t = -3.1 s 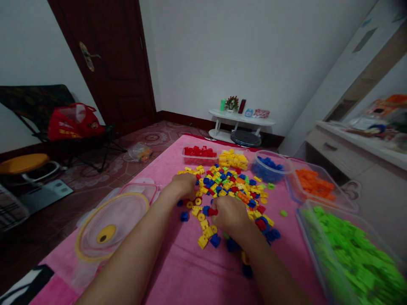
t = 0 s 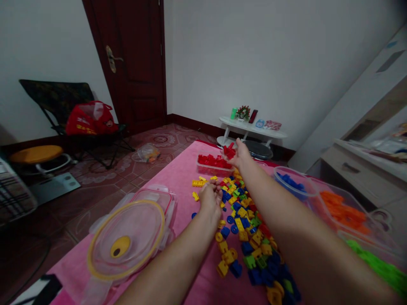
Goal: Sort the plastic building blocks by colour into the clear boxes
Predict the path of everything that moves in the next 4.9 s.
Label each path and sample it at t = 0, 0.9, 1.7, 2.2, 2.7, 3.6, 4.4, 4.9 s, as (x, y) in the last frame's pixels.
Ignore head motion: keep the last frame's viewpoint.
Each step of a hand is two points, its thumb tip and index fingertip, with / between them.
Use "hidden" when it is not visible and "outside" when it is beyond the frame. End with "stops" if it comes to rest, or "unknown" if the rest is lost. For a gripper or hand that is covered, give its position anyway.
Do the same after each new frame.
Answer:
handful of yellow blocks: hidden hidden (258, 189) (256, 212) (266, 162) hidden hidden hidden
left hand: (217, 188)/(214, 181) (221, 192)/(219, 190) (231, 194)/(229, 191) (254, 209)/(262, 208) (219, 183)/(220, 178) (210, 191)/(212, 189) (229, 184)/(214, 192) (219, 196)/(223, 189)
right hand: (238, 138)/(229, 142) (240, 214)/(237, 208) (261, 193)/(260, 193) (257, 195)/(252, 201) (279, 150)/(265, 153) (243, 242)/(233, 222) (248, 227)/(238, 220) (249, 234)/(242, 233)

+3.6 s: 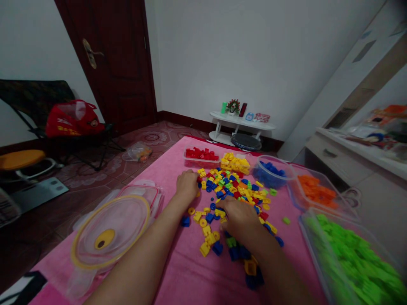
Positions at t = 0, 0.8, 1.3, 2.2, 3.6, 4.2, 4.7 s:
handful of yellow blocks: hidden hidden hidden (215, 204) (221, 202) (251, 149) hidden
small blue block: hidden hidden hidden (228, 204) (227, 212) (252, 158) hidden
left hand: (196, 183)/(199, 180) (212, 174)/(200, 183) (205, 186)/(209, 180) (202, 188)/(205, 184) (223, 176)/(220, 178) (208, 167)/(209, 172) (201, 178)/(203, 177)
right hand: (225, 225)/(216, 208) (230, 211)/(221, 206) (230, 217)/(224, 217) (219, 205)/(216, 201) (231, 181)/(217, 188) (259, 144)/(251, 143) (250, 145)/(239, 154)

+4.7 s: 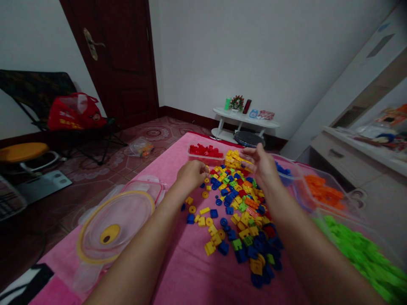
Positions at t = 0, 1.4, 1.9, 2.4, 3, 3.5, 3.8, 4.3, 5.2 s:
left hand: (207, 175)/(208, 174) (210, 195)/(212, 187) (211, 194)/(212, 188) (210, 194)/(211, 188) (222, 191)/(223, 191) (223, 212)/(225, 196) (220, 205)/(222, 200) (216, 195)/(219, 190) (211, 172)/(211, 170)
right hand: (259, 143)/(246, 152) (238, 158)/(245, 155) unknown

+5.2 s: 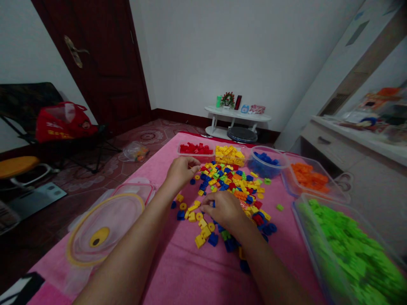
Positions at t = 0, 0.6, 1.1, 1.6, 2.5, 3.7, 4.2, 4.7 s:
handful of blue blocks: (213, 204) (258, 181) hidden hidden hidden hidden hidden hidden
small green block: (268, 180) (268, 180) (268, 180) (268, 180) (268, 177) hidden (254, 165) hidden
left hand: (199, 168)/(199, 166) (205, 190)/(205, 186) (205, 190)/(204, 186) (212, 185)/(208, 181) (228, 190)/(230, 178) (216, 187)/(218, 184) stops
right hand: (204, 206)/(204, 206) (261, 169)/(259, 172) (272, 140)/(270, 144) (244, 179)/(246, 173) (269, 183)/(266, 175) (244, 165)/(248, 170) (260, 170)/(260, 170) (329, 232)/(327, 218)

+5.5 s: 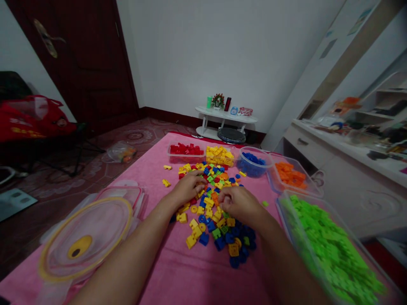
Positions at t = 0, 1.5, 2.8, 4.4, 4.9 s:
handful of green blocks: hidden (214, 192) (211, 195) (212, 182) (238, 211)
left hand: (204, 185)/(208, 184) (217, 184)/(224, 186) (215, 183)/(221, 187) (224, 185)/(221, 183) (255, 212)/(253, 207)
right hand: (227, 205)/(221, 205) (232, 206)/(227, 204) (234, 200)/(232, 196) (243, 184)/(235, 185) unknown

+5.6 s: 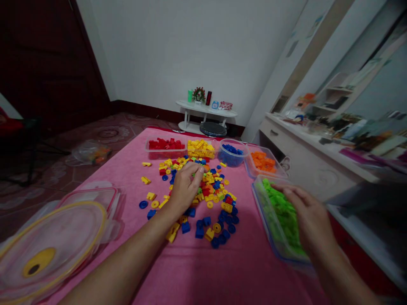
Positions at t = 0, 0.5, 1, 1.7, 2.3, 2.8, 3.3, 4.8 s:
handful of green blocks: hidden hidden hidden hidden (199, 189) (198, 187) (212, 175) (215, 184)
left hand: (202, 169)/(207, 174) (201, 171)/(204, 177) (208, 173)/(205, 167) (204, 172)/(203, 166) (194, 190)/(200, 187) (193, 192)/(198, 185) (189, 170)/(193, 166) (178, 176)/(182, 173)
right hand: (283, 191)/(274, 189) (216, 188)/(214, 189) (208, 173)/(208, 166) (212, 168)/(210, 165) (199, 191)/(197, 187) (202, 190)/(202, 188) (213, 168)/(207, 171) (211, 170)/(212, 173)

